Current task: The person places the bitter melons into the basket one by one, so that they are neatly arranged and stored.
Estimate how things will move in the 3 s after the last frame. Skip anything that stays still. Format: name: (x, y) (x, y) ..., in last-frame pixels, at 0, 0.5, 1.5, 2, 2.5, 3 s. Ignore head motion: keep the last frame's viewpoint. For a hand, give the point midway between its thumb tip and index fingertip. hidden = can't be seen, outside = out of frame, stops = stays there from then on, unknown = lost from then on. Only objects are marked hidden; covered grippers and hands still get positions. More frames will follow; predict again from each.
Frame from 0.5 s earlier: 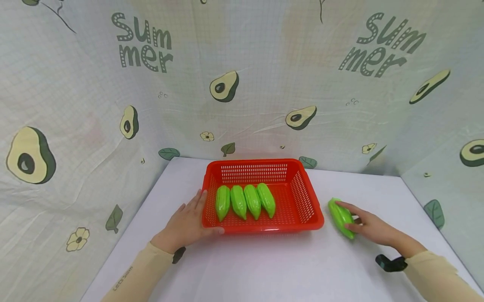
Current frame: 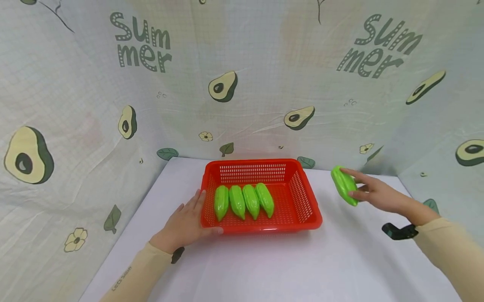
green bitter melon: (345, 185) (306, 172) (278, 195) stops
right hand: (348, 184) (307, 171) (275, 194) stops

